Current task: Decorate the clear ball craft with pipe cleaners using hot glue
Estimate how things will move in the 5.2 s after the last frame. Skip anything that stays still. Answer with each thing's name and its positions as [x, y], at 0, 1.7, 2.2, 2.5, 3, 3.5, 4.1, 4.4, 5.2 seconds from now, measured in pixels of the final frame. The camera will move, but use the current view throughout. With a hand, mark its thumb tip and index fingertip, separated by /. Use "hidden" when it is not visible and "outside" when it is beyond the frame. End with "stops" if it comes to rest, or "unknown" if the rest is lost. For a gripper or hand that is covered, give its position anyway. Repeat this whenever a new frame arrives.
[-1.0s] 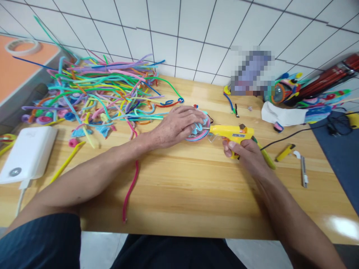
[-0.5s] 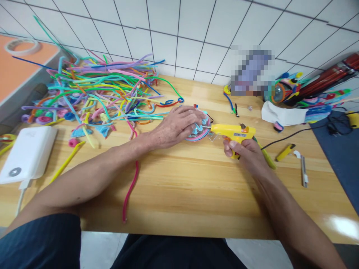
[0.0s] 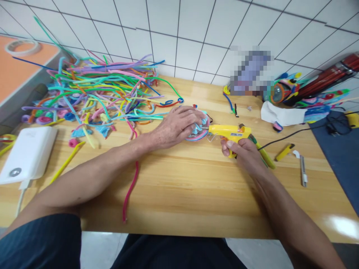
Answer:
yellow hot glue gun: [232, 134] [289, 134] [285, 135] stops
right hand: [224, 141]/[227, 153] [284, 133]/[295, 133] [208, 129]/[218, 111] [199, 131]/[210, 111] [198, 130]/[209, 112] [201, 130]/[205, 122] [201, 130]/[203, 123] [200, 131]/[203, 124] [219, 120]/[216, 124]

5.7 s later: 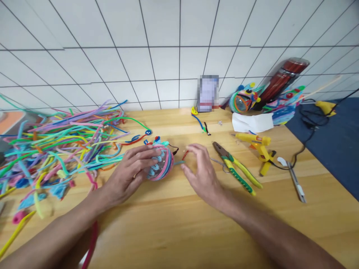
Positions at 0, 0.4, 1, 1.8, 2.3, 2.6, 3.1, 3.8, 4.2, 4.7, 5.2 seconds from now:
right hand: [184, 163]/[183, 151] [178, 174]/[173, 175] [171, 186]/[164, 171] [165, 183]/[156, 168] [169, 179]/[158, 169] [170, 178]/[157, 168] [169, 180]/[157, 172] [171, 181]/[158, 175] stops

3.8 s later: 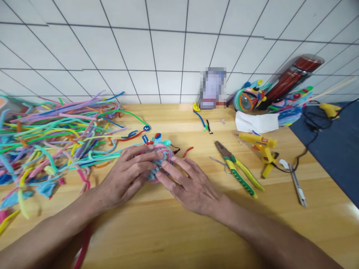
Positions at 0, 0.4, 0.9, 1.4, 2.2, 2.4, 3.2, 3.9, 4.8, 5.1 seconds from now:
right hand: [171, 182]/[157, 175] [172, 181]/[157, 174] [172, 181]/[157, 175] [172, 181]/[157, 175] [171, 182]/[157, 176] [171, 183]/[157, 176] [168, 183]/[158, 174] [170, 184]/[157, 174] [187, 167]/[182, 165] [192, 163]/[187, 162]

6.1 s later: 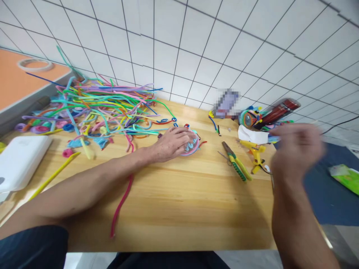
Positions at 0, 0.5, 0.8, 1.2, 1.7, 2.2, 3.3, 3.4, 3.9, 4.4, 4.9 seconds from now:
left hand: [185, 145]/[188, 147] [187, 145]/[192, 145] [187, 145]/[193, 144] [187, 145]/[189, 147] [187, 147]/[188, 149] [186, 144]/[190, 145] [240, 165]/[223, 163] [237, 166]/[223, 164] [227, 160]/[216, 163] [214, 166]/[208, 167] [222, 171]/[212, 174]
right hand: [268, 133]/[261, 127] [192, 158]/[189, 147] [193, 156]/[187, 148] [200, 151]/[202, 143] [203, 149]/[202, 151] [211, 141]/[211, 140] [229, 161]/[224, 164] [228, 161]/[224, 164] [221, 161]/[216, 161] [211, 163]/[210, 163] [215, 166]/[212, 171]

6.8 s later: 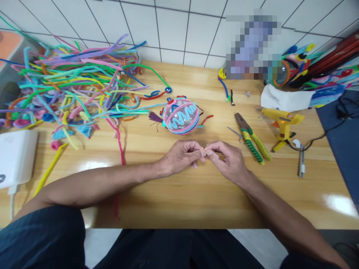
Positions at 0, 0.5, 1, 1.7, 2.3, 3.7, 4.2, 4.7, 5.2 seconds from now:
clear ball decorated with pipe cleaners: [182, 117] [182, 117] [182, 117] [182, 117] [182, 117] [182, 117] [181, 116] [186, 115] [192, 126]
left hand: [210, 154]/[203, 158] [210, 151]/[204, 156] [208, 148]/[202, 150] [207, 151]/[206, 156] [205, 153]/[205, 160] [174, 112]/[162, 130] [166, 127]/[161, 106] [185, 135]/[177, 103] [186, 144]/[190, 108]
right hand: [207, 151]/[206, 153] [207, 146]/[207, 152] [207, 146]/[200, 148] [206, 149]/[207, 146] [206, 154]/[208, 150] [241, 116]/[242, 127] [182, 135]/[184, 98] [190, 132]/[208, 100] [198, 132]/[203, 110]

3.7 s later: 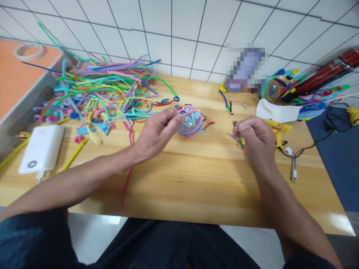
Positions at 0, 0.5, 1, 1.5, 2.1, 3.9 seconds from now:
clear ball decorated with pipe cleaners: [190, 122] [187, 121] [192, 120] [196, 129] stops
left hand: [185, 116]/[173, 130] [174, 129]/[170, 112] [190, 138]/[184, 110] [190, 145]/[195, 114] [192, 145]/[202, 126] [191, 143]/[200, 126]
right hand: [236, 122]/[238, 131] [186, 138]/[191, 106] [194, 135]/[210, 109] [201, 134]/[206, 117] [202, 136]/[202, 124] [266, 125]/[266, 128]

